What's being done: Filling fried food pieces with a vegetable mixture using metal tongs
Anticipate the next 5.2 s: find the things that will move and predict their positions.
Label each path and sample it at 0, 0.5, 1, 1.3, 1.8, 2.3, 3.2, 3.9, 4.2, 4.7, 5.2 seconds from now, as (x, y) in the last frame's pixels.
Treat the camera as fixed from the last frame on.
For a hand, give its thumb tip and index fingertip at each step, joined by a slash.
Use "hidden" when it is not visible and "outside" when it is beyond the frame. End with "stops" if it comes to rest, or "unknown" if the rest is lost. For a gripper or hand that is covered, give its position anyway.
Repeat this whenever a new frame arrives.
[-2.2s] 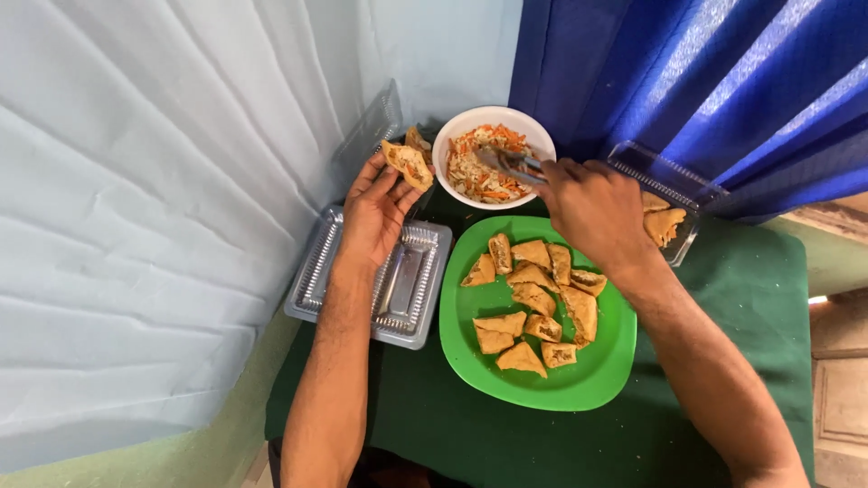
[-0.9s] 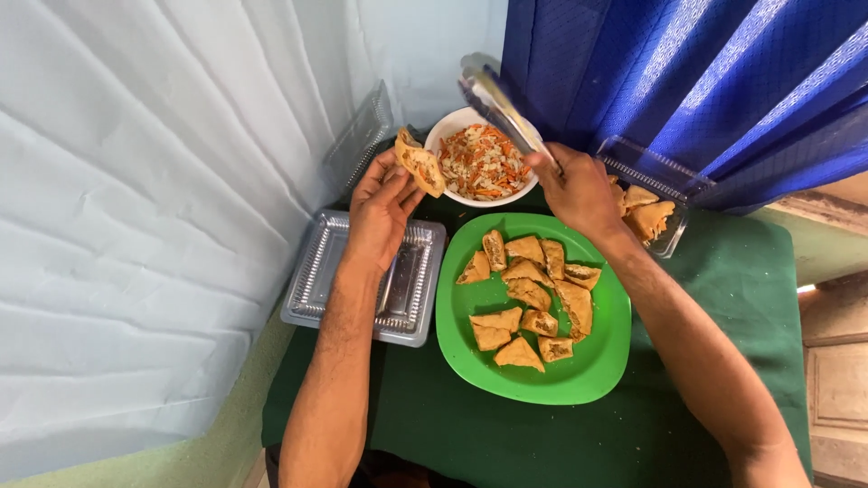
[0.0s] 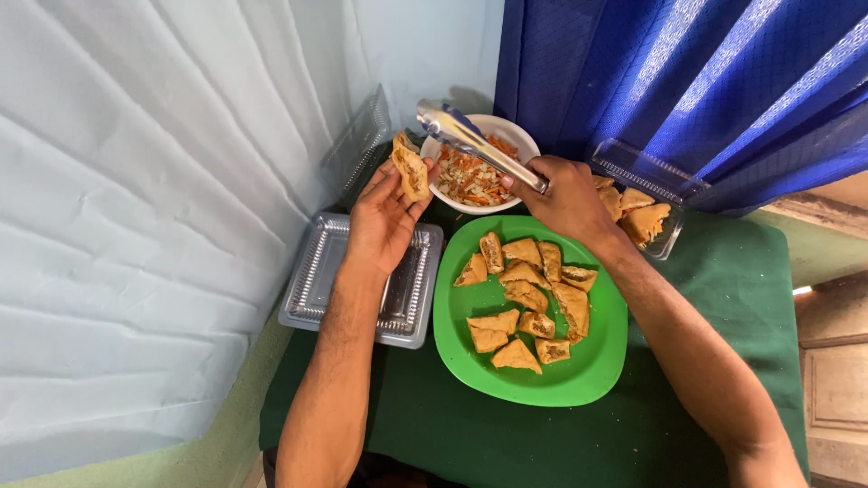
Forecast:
metal tongs: (486, 150) (513, 157) (499, 179) (510, 162) (499, 189) (507, 162) (486, 179) (492, 193) (488, 184) (482, 186) (486, 180)
split fried tofu piece: (410, 171) (381, 161) (387, 162) (387, 161) (389, 161) (396, 166) (408, 172) stops
left hand: (396, 169)/(403, 157) (366, 162)/(373, 152) (373, 164)/(380, 154) (373, 165)/(378, 154) (373, 166)/(378, 154) (380, 169)/(382, 155) (395, 174)/(398, 158) (391, 170)/(395, 154) (397, 174)/(402, 156) stops
right hand: (506, 179)/(526, 187) (526, 186)/(538, 161) (509, 200)/(524, 176) (518, 184)/(540, 156) (509, 207)/(522, 185) (523, 184)/(527, 168) (507, 199)/(510, 174) (512, 209)/(515, 186) (509, 201)/(510, 181) (499, 206)/(510, 184) (505, 199)/(511, 177)

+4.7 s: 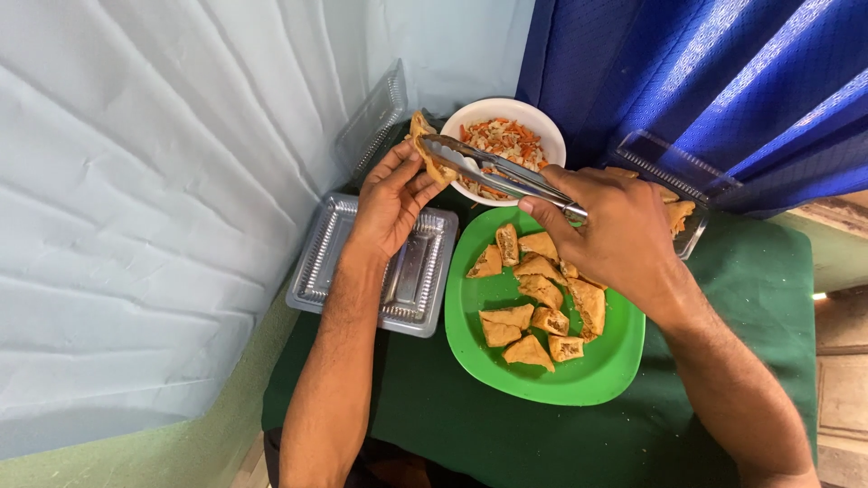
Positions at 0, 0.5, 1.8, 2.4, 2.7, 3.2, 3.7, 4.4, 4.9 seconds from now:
metal tongs: (509, 176) (515, 170) (522, 171) (523, 174) (513, 185) (512, 186) (534, 172) (536, 154) (517, 175)
split fried tofu piece: (429, 155) (428, 151) (433, 155) (436, 162) (435, 159) (429, 154) (411, 147) (418, 154) (422, 158)
left hand: (415, 155)/(422, 141) (413, 154)/(422, 141) (418, 157)/(425, 143) (423, 162)/(426, 141) (421, 161)/(428, 140) (418, 160)/(426, 142) (394, 152)/(399, 138) (402, 154)/(406, 137) (409, 160)/(411, 138)
right hand: (526, 198)/(539, 175) (534, 191)/(542, 168) (545, 199)/(552, 168) (548, 203)/(564, 158) (536, 216)/(549, 168) (535, 218)/(545, 166) (542, 201)/(554, 165) (556, 179)/(567, 156) (544, 200)/(551, 163)

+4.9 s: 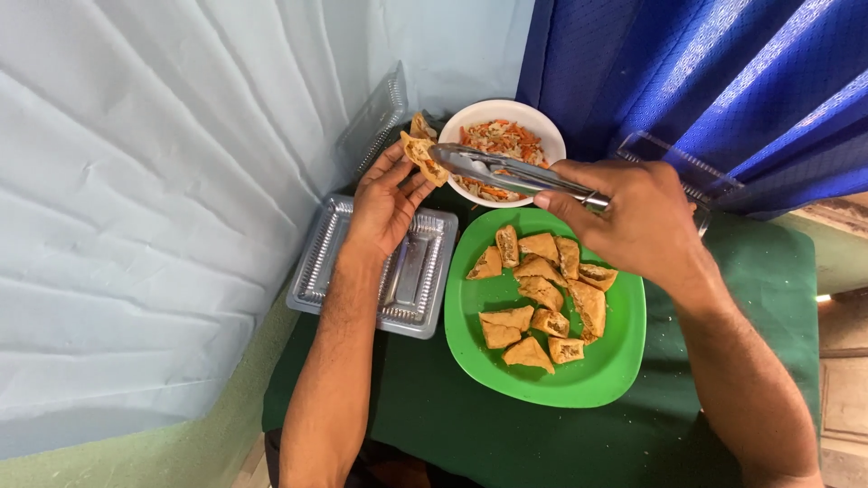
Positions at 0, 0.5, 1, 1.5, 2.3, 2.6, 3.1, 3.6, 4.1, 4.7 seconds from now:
metal tongs: (518, 175) (517, 172) (509, 177) (563, 144) (547, 153) (538, 158) (534, 152) (537, 110) (574, 109) (561, 94)
split fried tofu piece: (423, 159) (421, 155) (423, 157) (412, 151) (418, 151) (413, 148) (421, 145) (419, 146) (416, 121) (425, 108)
left hand: (411, 160)/(412, 139) (407, 156)/(411, 138) (409, 158)/(414, 141) (400, 155)/(401, 140) (403, 153)/(406, 142) (397, 151)/(400, 139) (405, 149)/(407, 139) (404, 149)/(406, 138) (398, 128)/(401, 118) (408, 111)/(411, 106)
right hand: (545, 200)/(552, 163) (543, 192)/(542, 172) (532, 198)/(539, 170) (580, 170)/(601, 159) (567, 178)/(578, 172) (546, 183)/(553, 176) (546, 176)/(559, 160) (572, 136)/(578, 139) (602, 116)/(584, 152) (593, 135)/(587, 125)

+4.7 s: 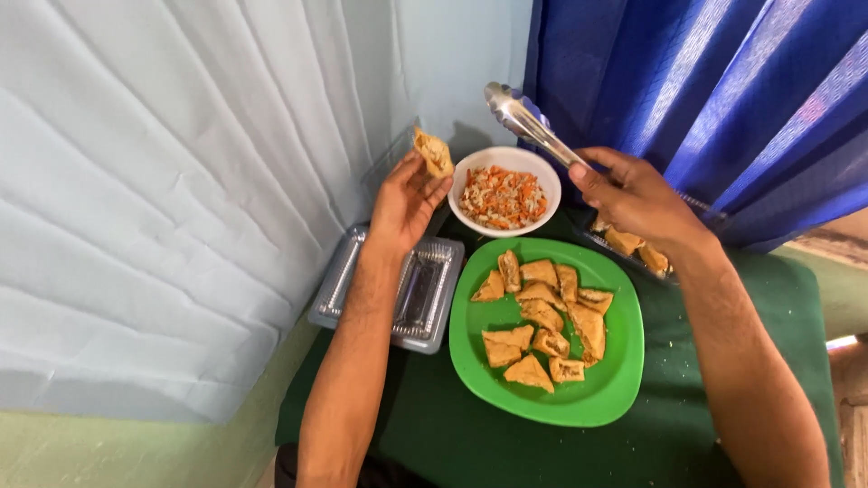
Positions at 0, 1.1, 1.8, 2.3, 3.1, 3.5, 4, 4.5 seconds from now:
metal tongs: (542, 137) (541, 207) (541, 167) (526, 165) (536, 184) (524, 183) (528, 182) (524, 176)
split fried tofu piece: (433, 152) (427, 173) (433, 176) (437, 178) (426, 175) (429, 176) stops
left hand: (419, 154)/(421, 151) (414, 176)/(419, 167) (419, 177)/(424, 168) (423, 178)/(426, 170) (413, 175)/(416, 170) (417, 177)/(419, 170) stops
right hand: (569, 168)/(569, 163) (559, 234)/(559, 186) (559, 191)/(574, 162) (541, 195)/(559, 182) (550, 196)/(560, 176) (544, 187)/(549, 182) (547, 197)/(560, 175) (546, 194)/(557, 175)

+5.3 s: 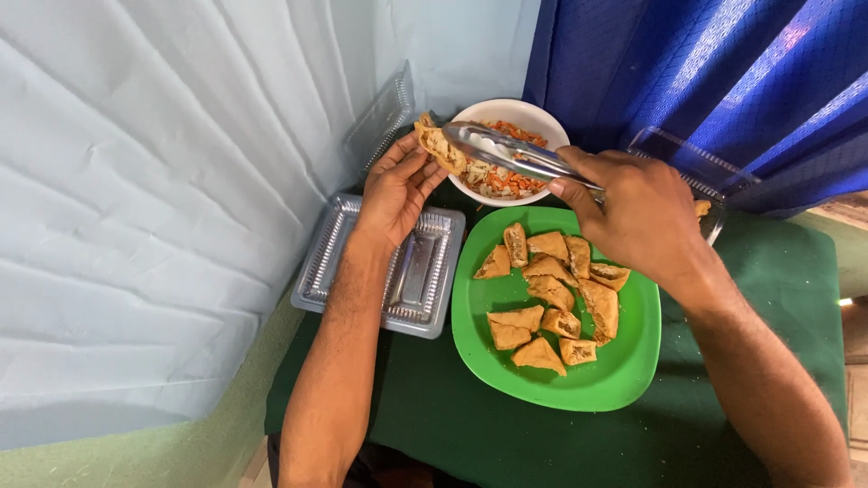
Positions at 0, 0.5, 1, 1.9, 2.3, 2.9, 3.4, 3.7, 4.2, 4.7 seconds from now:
metal tongs: (523, 157) (519, 167) (564, 155) (549, 146) (511, 165) (518, 167) (525, 159) (514, 174) (551, 148) (531, 157)
split fried tofu piece: (439, 146) (440, 146) (425, 136) (435, 144) (434, 143) (439, 144) (441, 143) (440, 146) (428, 140) (432, 142)
right hand: (560, 180)/(556, 150) (553, 190)/(552, 160) (592, 176)/(599, 149) (577, 169)/(589, 151) (545, 196)/(551, 155) (546, 199)/(558, 158) (563, 189)/(572, 154) (546, 205)/(554, 164) (573, 177)/(588, 142) (556, 172)/(568, 154)

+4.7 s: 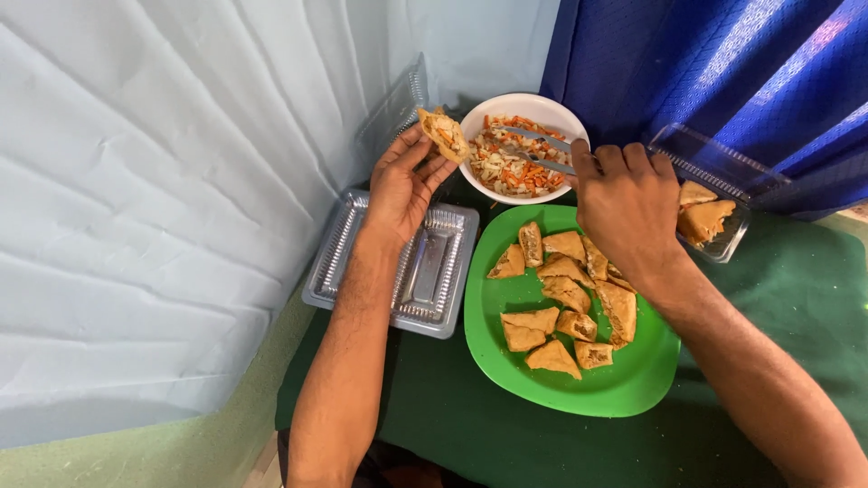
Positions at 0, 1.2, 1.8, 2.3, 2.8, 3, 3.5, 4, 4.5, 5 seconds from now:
metal tongs: (545, 152) (527, 161) (531, 163) (532, 152) (524, 154) (516, 158) (519, 155) (522, 158) (530, 142) (531, 156)
right hand: (571, 167)/(584, 149) (563, 189)/(567, 152) (565, 190)/(569, 152) (569, 184)/(572, 149) (553, 201)/(568, 142) (550, 209)/(555, 147) (559, 192)/(573, 181) (558, 186)/(571, 184) (569, 178)/(575, 174) (568, 186)/(582, 190)

